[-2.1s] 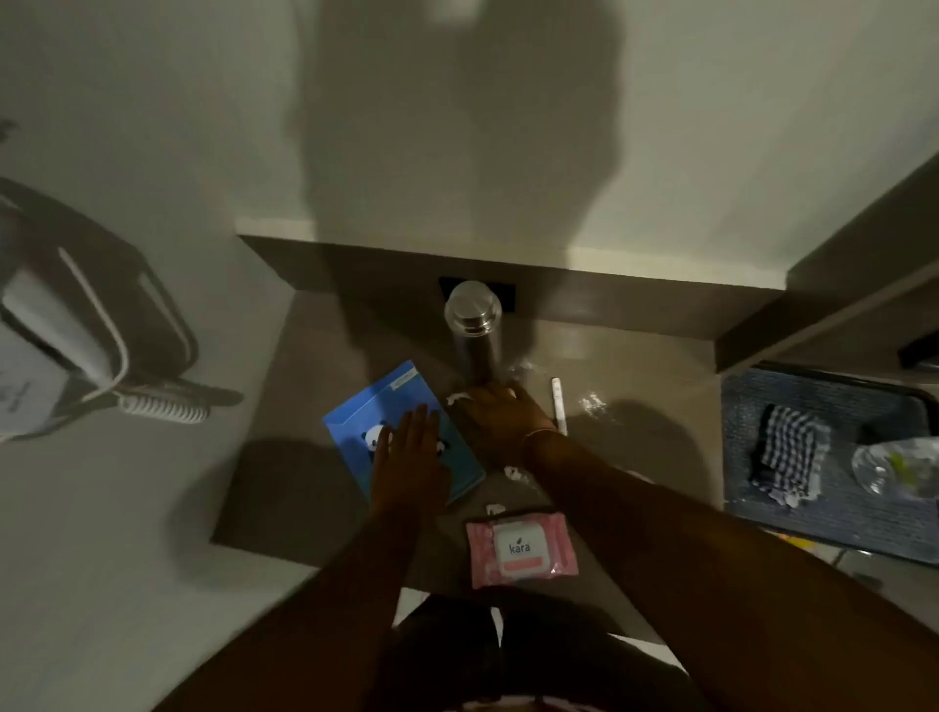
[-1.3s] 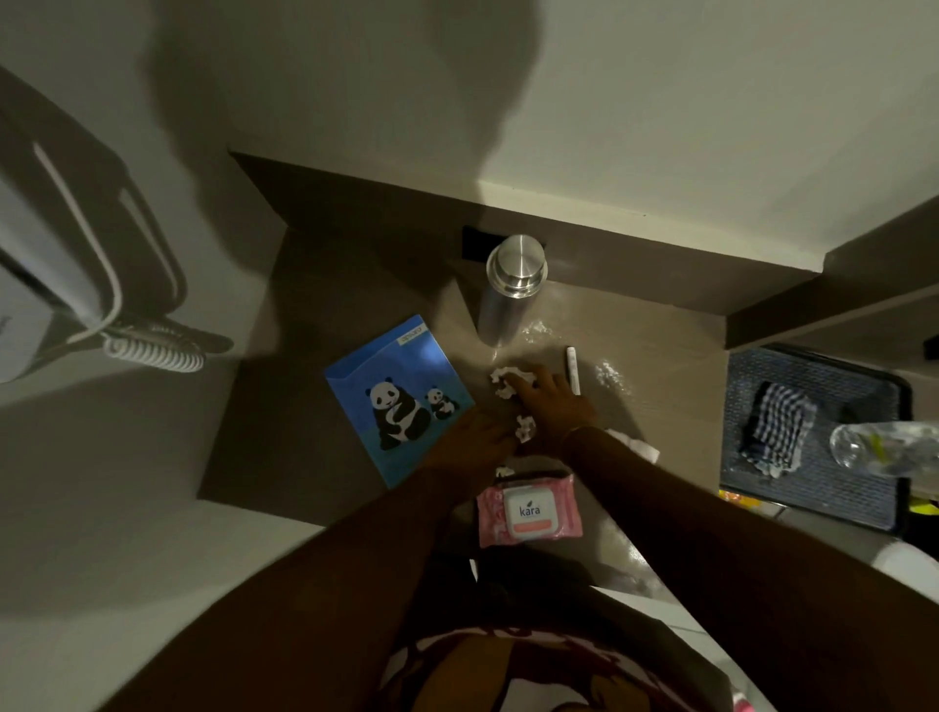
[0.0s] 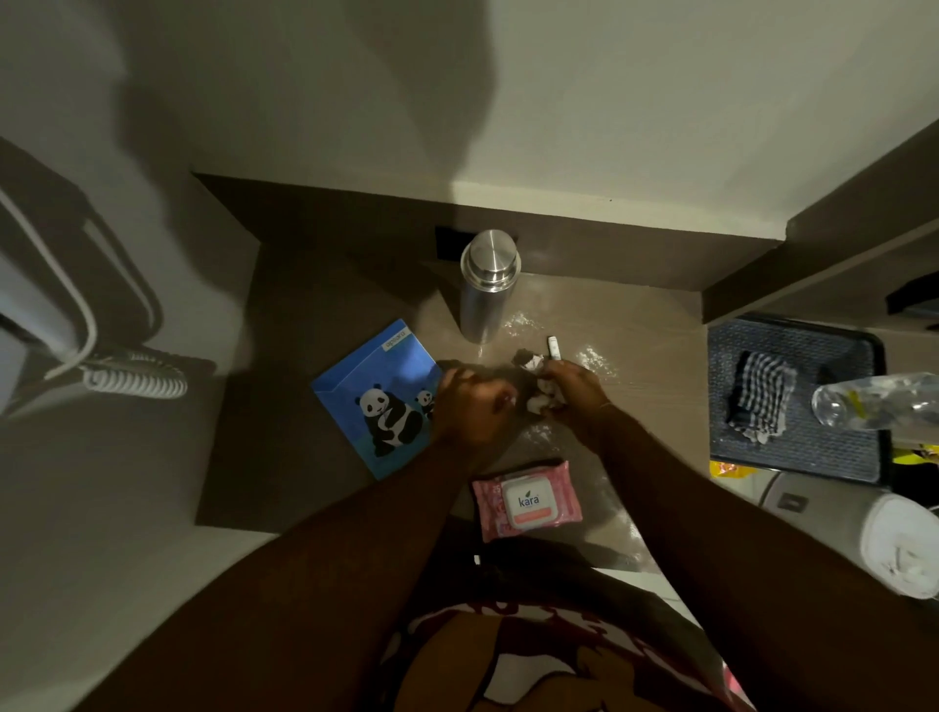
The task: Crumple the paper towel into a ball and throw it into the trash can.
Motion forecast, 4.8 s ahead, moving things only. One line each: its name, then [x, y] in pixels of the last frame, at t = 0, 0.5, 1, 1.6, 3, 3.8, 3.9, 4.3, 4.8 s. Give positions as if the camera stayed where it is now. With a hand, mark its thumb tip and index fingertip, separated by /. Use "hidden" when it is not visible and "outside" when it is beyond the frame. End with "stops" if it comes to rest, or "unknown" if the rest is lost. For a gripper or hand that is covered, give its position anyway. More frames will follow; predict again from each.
crumpled white paper scraps: [540, 388] [532, 401] [565, 425] [811, 601] [700, 540] [766, 595] [759, 596] [692, 553] [663, 524]
white paper towel: [625, 434] [625, 434] [625, 434] [625, 434] [641, 442] [779, 568] [754, 562] [684, 548] [663, 521]
left hand: [511, 396]/[509, 394] [526, 398]/[531, 385] [532, 403]/[545, 390] [737, 546]/[741, 499] [654, 461]/[649, 425] [780, 570]/[781, 566] [756, 562]/[760, 562] [679, 551]/[668, 521] [655, 560]/[651, 523]
right hand: [537, 376]/[537, 377] [525, 377]/[516, 377] [565, 398]/[557, 408] [828, 585]/[820, 592] [680, 528]/[683, 530] [746, 570]/[737, 547] [744, 569]/[730, 548] [687, 544]/[687, 547] [680, 524]/[677, 530]

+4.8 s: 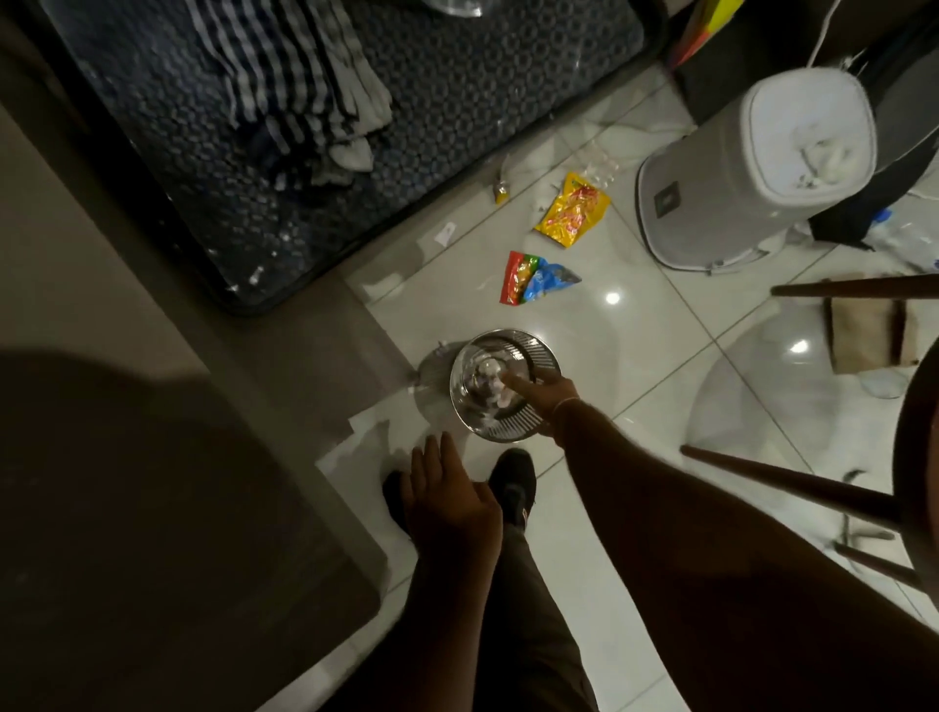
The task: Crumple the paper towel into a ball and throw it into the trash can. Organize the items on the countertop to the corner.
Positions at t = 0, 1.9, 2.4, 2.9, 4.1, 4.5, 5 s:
left hand: [474, 474]/[441, 423] outside outside outside outside outside outside
right hand: [507, 372]/[524, 373] outside outside unknown

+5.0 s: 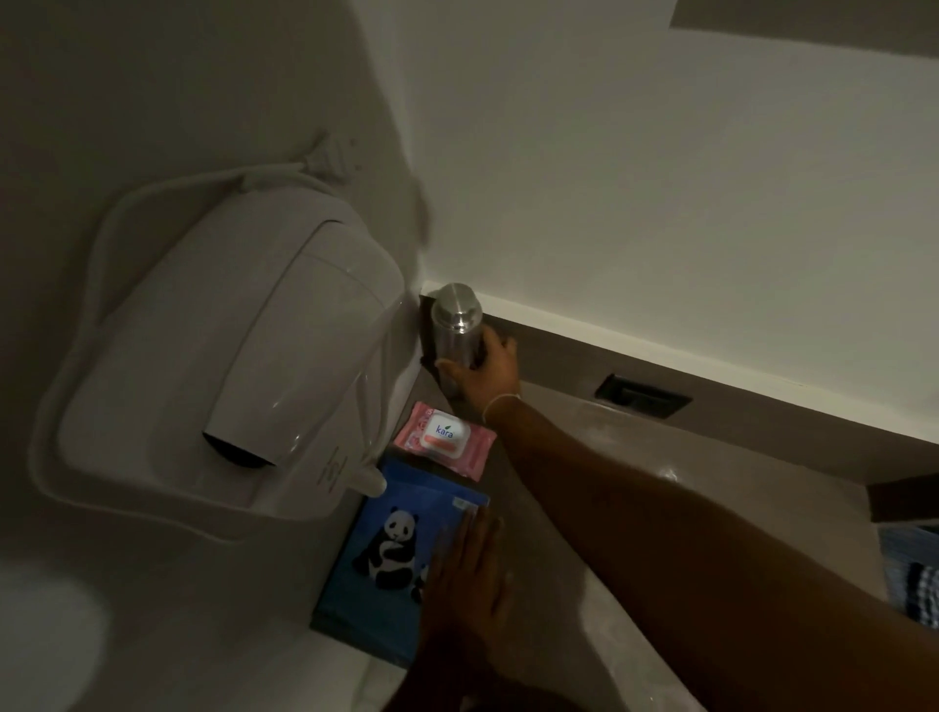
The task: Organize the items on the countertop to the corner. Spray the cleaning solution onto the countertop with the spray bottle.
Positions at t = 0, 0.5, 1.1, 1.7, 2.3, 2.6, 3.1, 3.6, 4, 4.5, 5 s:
white marker with blue cap: [711, 545] [711, 545] [701, 533] [495, 515] [432, 548] [435, 546] [423, 558] stops
left hand: [517, 594]/[496, 542] [528, 548]/[512, 510] [590, 564]/[572, 523] [504, 537]/[507, 548] [444, 565]/[425, 559] [440, 563]/[428, 557] [616, 558]/[593, 492] [738, 621]/[684, 568] [805, 684]/[737, 609] [772, 669]/[720, 588] [695, 647]/[647, 574]
right hand: [440, 368]/[465, 337] [627, 471]/[629, 464] [710, 559]/[718, 568] [524, 564]/[526, 553] [588, 561]/[576, 554] [590, 561]/[580, 555] [631, 559]/[660, 505] outside outside outside outside

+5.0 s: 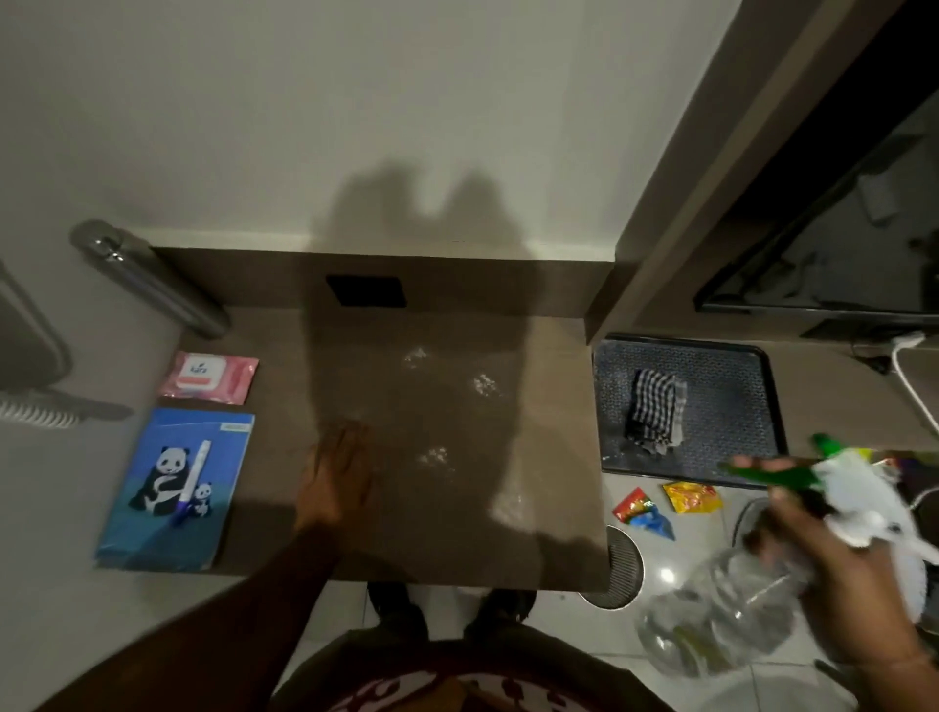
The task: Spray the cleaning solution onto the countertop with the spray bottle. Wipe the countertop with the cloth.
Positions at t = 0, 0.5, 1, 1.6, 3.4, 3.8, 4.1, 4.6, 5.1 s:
clear spray bottle: [770, 580] [624, 646] [586, 619] [522, 551] [687, 540] [742, 442] [775, 384] [771, 391] [771, 391]
left hand: [373, 467]/[360, 430] [338, 492]/[331, 463] [298, 506]/[286, 473] [259, 507]/[241, 470] unknown
right hand: [744, 521]/[740, 533] [558, 583]/[569, 581] [505, 569]/[522, 565] [443, 489]/[462, 509] [740, 458]/[732, 473] unknown

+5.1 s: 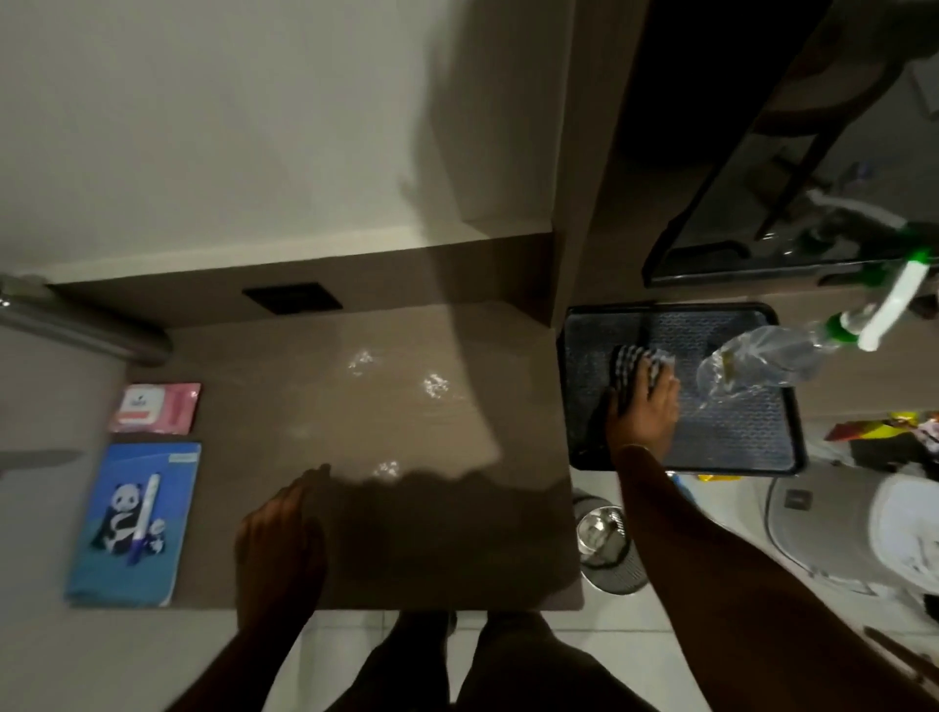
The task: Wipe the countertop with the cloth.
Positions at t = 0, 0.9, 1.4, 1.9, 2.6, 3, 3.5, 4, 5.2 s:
checkered cloth: [641, 374] [517, 502] [271, 479] [544, 527] [254, 566] [539, 428] [254, 419] [553, 359] [321, 529]
left hand: [327, 517]/[318, 483] [182, 541]/[177, 516] [183, 534]/[182, 508] [191, 508]/[186, 476] [176, 514]/[176, 477] [185, 511]/[189, 476] [194, 514]/[182, 475] [202, 515]/[191, 476] [198, 522]/[191, 477]
right hand: [614, 395]/[650, 364] [487, 536]/[501, 490] [246, 512]/[253, 469] [491, 530]/[533, 512] [242, 610]/[231, 562] [503, 445]/[547, 422] [230, 461]/[235, 423] [526, 375]/[564, 359] [310, 579]/[295, 538]

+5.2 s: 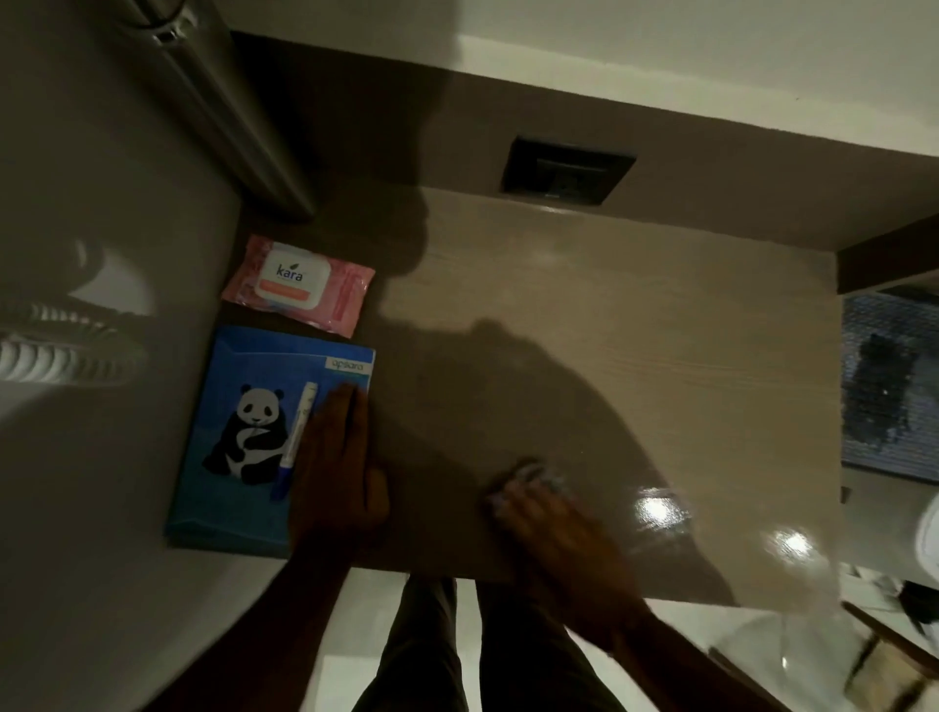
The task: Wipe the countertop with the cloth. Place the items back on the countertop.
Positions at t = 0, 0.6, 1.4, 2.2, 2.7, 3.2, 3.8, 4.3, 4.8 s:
white marker with blue cap: [293, 439] [293, 439] [293, 439] [293, 439] [293, 439] [293, 439] [293, 439] [316, 429] [360, 450]
checkered cloth: [528, 489] [475, 420] [780, 382] [457, 556] [693, 573] outside outside hidden hidden
left hand: [368, 458]/[350, 395] [368, 454]/[353, 395] [355, 454]/[346, 392] [361, 463]/[356, 400] [562, 516]/[550, 434] [692, 504]/[653, 444] [433, 432]/[396, 390] [316, 442]/[315, 440] [254, 447]/[209, 417]
right hand: [525, 550]/[509, 498] [454, 471]/[458, 413] [735, 392]/[781, 359] [474, 535]/[446, 506] [734, 591]/[697, 509] outside [885, 372]/[865, 367] [340, 433]/[343, 449] [352, 436]/[365, 429]

